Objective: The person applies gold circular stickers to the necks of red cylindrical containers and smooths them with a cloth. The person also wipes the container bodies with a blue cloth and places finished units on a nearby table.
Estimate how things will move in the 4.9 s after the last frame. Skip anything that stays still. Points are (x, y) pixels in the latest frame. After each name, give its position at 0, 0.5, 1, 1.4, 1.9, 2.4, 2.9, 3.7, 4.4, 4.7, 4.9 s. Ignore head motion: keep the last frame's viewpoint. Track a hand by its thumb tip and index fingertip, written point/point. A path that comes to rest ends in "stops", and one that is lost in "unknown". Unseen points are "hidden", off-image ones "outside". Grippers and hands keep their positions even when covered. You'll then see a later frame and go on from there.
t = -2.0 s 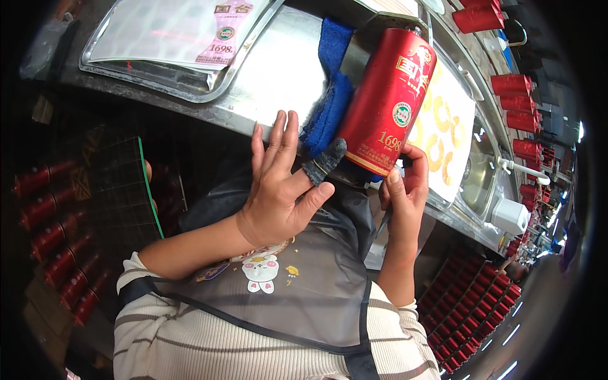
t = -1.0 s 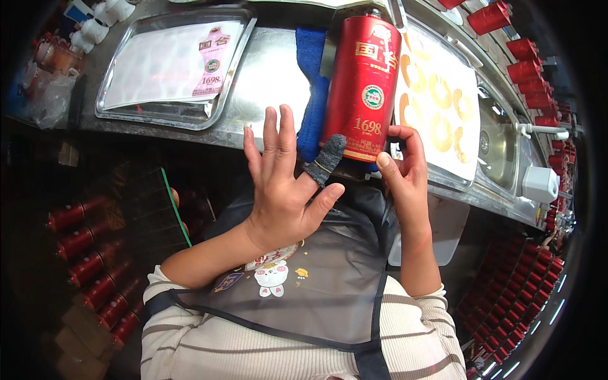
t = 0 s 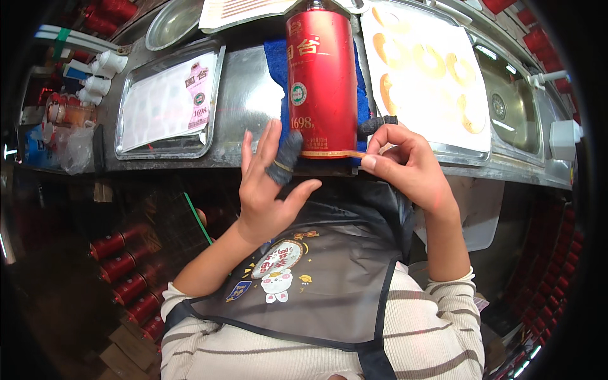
small dark scraper card: hidden hidden hidden (400, 202) (397, 203) (394, 203) (392, 201) (396, 197) (365, 212) (372, 212) (380, 209)
left hand: (312, 183)/(298, 142) (314, 173)/(332, 152) (316, 167)/(307, 126) (304, 173)/(314, 152) (323, 158)/(317, 120) (313, 175)/(313, 157) (329, 160)/(322, 115) (335, 167)/(336, 158) (311, 184)/(303, 155) (314, 173)/(321, 150) (339, 161)/(349, 142)
right hand: (364, 164)/(373, 157) (362, 154)/(369, 151) (361, 158)/(367, 157) (363, 156)/(368, 158) (359, 156)/(363, 156) (361, 154)/(366, 158) (359, 151)/(361, 155) (366, 149)/(367, 152) (337, 152)/(364, 145) (349, 153)/(364, 141) (364, 159)/(369, 141)

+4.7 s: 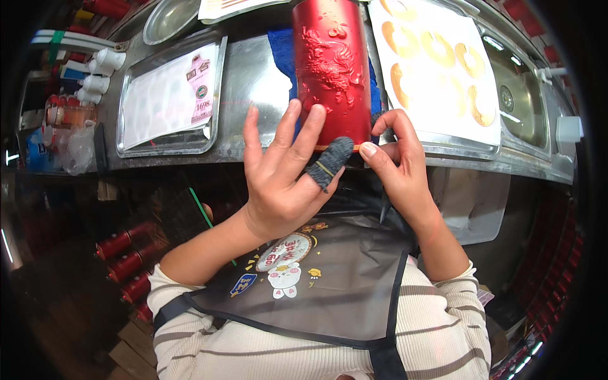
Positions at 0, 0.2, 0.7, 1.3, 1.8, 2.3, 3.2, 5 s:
left hand: (325, 167)/(334, 144) (351, 155)/(362, 136) (316, 178)/(302, 149) (313, 178)/(305, 151) (308, 175)/(301, 142) (309, 171)/(304, 141) (311, 170)/(312, 145) (332, 151)/(294, 90)
right hand: (361, 148)/(376, 135) (377, 153)/(382, 134) (316, 153)/(369, 105) (316, 153)/(371, 102) (324, 150)/(369, 101) (329, 151)/(364, 105) (339, 151)/(363, 103) (369, 183)/(368, 163)

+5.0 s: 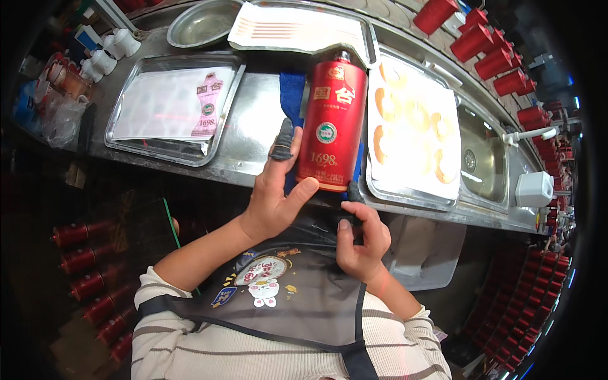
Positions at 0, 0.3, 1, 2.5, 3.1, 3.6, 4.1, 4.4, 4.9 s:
red bottle with gold lettering: (333, 123) (330, 119) (335, 116) (318, 150) (110, 367) (125, 372) outside hidden hidden
thin gold strip sticker: (323, 186) (326, 184) (325, 187) (358, 207) hidden hidden hidden hidden hidden
small dark scraper card: (357, 234) (339, 238) (381, 188) hidden hidden hidden hidden hidden hidden
left hand: (318, 188)/(296, 131) (311, 173)/(297, 129) (325, 136)/(323, 119) (316, 54)/(307, 54) (107, 368)/(110, 374) (115, 379)/outside (141, 345)/(110, 311) outside/(147, 377) unknown
right hand: (342, 220)/(345, 202) (334, 223)/(325, 205) (360, 174)/(355, 162) (336, 210)/(360, 143) (211, 134)/(164, 114) (273, 92)/(242, 67) (283, 192)/(264, 167) (378, 207)/(387, 203) (354, 182)/(355, 173)

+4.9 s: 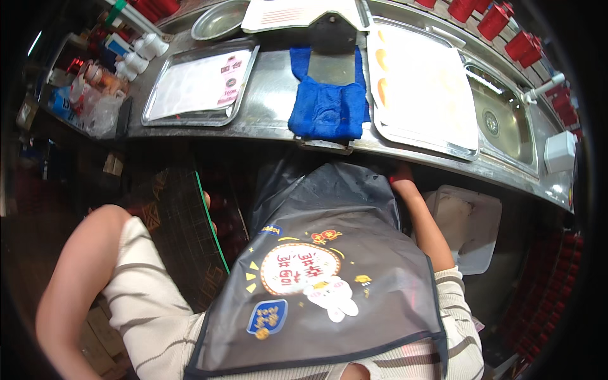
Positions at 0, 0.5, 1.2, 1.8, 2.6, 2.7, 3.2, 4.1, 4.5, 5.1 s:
plain red bottle: hidden hidden outside outside (228, 33) (221, 52) (217, 64) (226, 55) (220, 44) (205, 48)
gold ring sticker: (367, 38) (367, 38) (367, 38) (367, 38) (367, 38) (367, 38) (367, 38) (375, 27) (300, 4) outside
small dark scraper card: hidden hidden hidden (455, 137) (425, 117) (418, 102) (403, 66) (413, 57) (366, 30) (253, 16)
right hand: (384, 171)/(386, 163) (412, 174)/(414, 167) (399, 178)/(404, 172) (458, 132)/(448, 131) (408, 83)/(407, 79) (400, 67)/(401, 64) (382, 51)/(395, 41) (396, 33)/(399, 35) (347, 12)/(346, 16) (237, 3)/(253, 4)

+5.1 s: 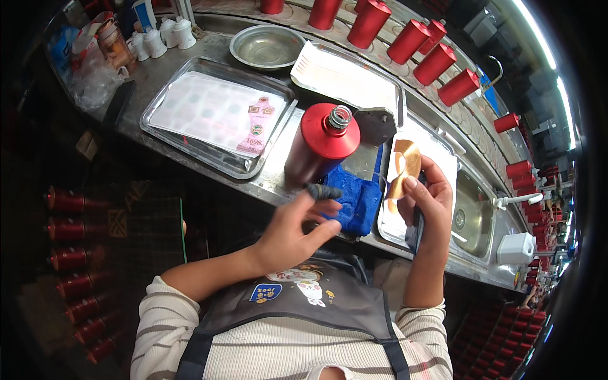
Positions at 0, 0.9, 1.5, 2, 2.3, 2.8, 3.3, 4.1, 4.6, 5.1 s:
plain red bottle: (320, 144) (320, 144) (311, 143) (309, 138) (311, 136) (307, 132) (310, 134) (322, 141) (331, 144) (331, 144)
gold ring sticker: (404, 171) (312, 146) (311, 151) (308, 143) (313, 144) (309, 140) (314, 143) (334, 155) (343, 156) (344, 159)
small dark scraper card: (415, 231) (355, 177) (345, 197) (340, 192) (339, 191) (334, 187) (341, 189) (350, 196) hidden hidden
left hand: (333, 226)/(327, 207) (292, 144)/(270, 114) (302, 153)/(295, 107) (298, 147)/(292, 104) (300, 146)/(294, 104) (296, 144)/(290, 102) (302, 145)/(294, 103) (315, 154)/(308, 110) (325, 181)/(323, 143) (322, 179)/(316, 153)
right hand: (406, 178)/(403, 156) (351, 127)/(362, 93) (337, 147)/(361, 106) (333, 144)/(360, 104) (332, 146)/(356, 104) (325, 144)/(353, 101) (332, 145)/(355, 103) (342, 152)/(367, 110) (349, 155)/(373, 112) (351, 152)/(374, 110)

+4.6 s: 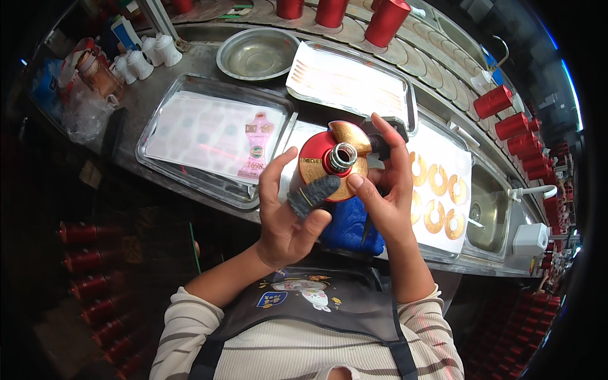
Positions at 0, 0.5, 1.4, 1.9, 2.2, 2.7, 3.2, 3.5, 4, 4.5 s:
plain red bottle: (328, 165) (328, 165) (336, 178) (346, 190) (345, 197) (346, 198) (348, 199) stops
gold ring sticker: (340, 179) (337, 180) (346, 188) (342, 200) (339, 205) (340, 209) (340, 209) (341, 211) (346, 215) (344, 215)
small dark scraper card: hidden hidden hidden hidden hidden (371, 256) (370, 265) (370, 262) (380, 264) (377, 266)
left hand: (323, 214)/(316, 166) (320, 211)/(311, 179) (355, 205)/(315, 149) (349, 237)/(332, 136) (334, 240)/(336, 144) (337, 206)/(332, 150) (339, 238)/(341, 154) (337, 214)/(338, 161) (338, 217)/(343, 164) (338, 217)/(344, 167)
right hand: (351, 176)/(374, 120) (353, 173)/(375, 117) (369, 179)/(383, 125) (372, 185)/(390, 133) (371, 188)/(388, 137) (350, 213)/(366, 162) (355, 215)/(370, 172) (356, 209)/(366, 174) (355, 224)/(370, 177) (354, 219)/(367, 178)

